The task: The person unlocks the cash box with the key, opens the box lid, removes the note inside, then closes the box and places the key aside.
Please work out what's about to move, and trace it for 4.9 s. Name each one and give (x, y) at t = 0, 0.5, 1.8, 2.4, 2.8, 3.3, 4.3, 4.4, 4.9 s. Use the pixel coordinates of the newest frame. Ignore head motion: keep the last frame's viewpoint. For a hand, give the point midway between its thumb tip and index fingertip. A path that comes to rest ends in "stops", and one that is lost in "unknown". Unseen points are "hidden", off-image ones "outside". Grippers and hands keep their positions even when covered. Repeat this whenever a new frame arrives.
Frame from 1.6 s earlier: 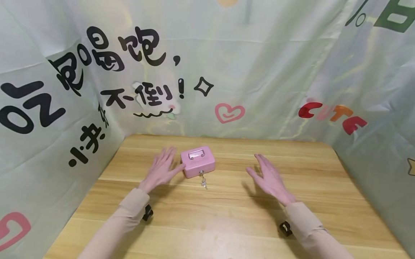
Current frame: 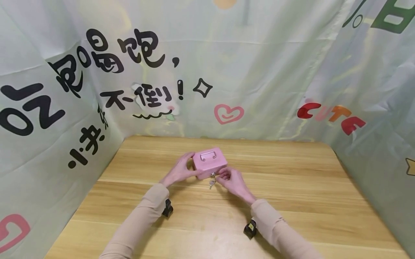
pink metal cash box: (210, 163) (212, 164) (211, 165) (212, 166) (214, 168) stops
small silver keys on a ring: (213, 181) (214, 182) (214, 183) (214, 185) (213, 188) stops
left hand: (202, 163) (203, 164) (203, 164) (203, 165) (205, 166) (207, 170) (204, 170) (204, 169) (205, 163)
right hand: (221, 179) (220, 181) (222, 181) (229, 177) (234, 171) (233, 172) (233, 170) (233, 169) (234, 159)

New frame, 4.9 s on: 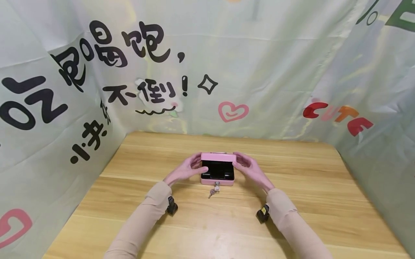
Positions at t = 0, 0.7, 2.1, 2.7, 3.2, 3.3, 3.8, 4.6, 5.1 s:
black plastic coin tray: (218, 171) (218, 171) (217, 170) (217, 171) (218, 171) (218, 170) (222, 167) (247, 167) (257, 166)
left hand: (208, 161) (208, 169) stops
right hand: (238, 158) (239, 158) (219, 173) (220, 172) (220, 172) (220, 171) (225, 169) (250, 170) (260, 169)

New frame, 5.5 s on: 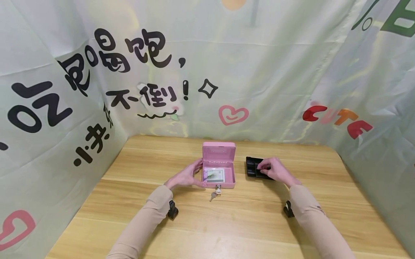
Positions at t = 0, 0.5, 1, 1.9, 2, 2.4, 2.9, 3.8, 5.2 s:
right hand: (263, 171) (264, 171) (264, 171) (251, 168) (247, 168) (233, 167) (222, 169) (219, 172) (224, 166)

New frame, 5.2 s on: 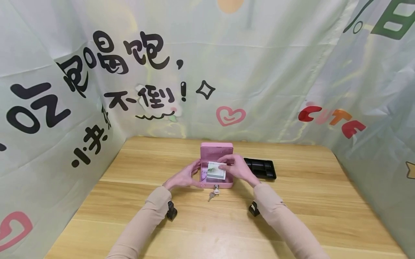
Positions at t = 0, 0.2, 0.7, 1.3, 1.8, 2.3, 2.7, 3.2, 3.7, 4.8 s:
folded green banknote: (217, 170) (219, 170) (230, 170) (244, 176) (247, 183) (247, 188) stops
right hand: (222, 166) (224, 165) (236, 165) (251, 172) (254, 178) (253, 183) stops

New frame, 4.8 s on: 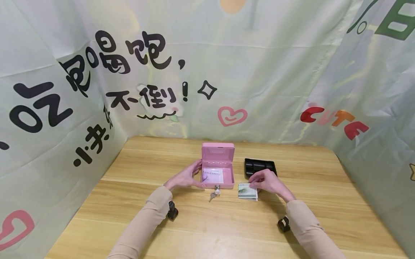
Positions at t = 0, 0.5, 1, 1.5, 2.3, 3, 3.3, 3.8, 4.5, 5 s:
right hand: (254, 186) (257, 183) (255, 175) (242, 170) (219, 172) (216, 172) (216, 172) (216, 173) (219, 168) (222, 162)

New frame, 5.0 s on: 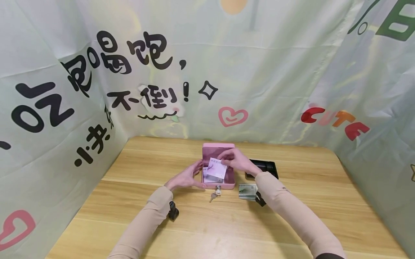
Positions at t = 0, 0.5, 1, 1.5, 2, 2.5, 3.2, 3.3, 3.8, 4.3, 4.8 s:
folded purple banknote: (217, 168) (223, 165) (236, 168) (250, 173) (262, 180) (269, 186) (271, 193) stops
right hand: (223, 162) (230, 159) (244, 162) (259, 166) (271, 173) (278, 179) (278, 186) stops

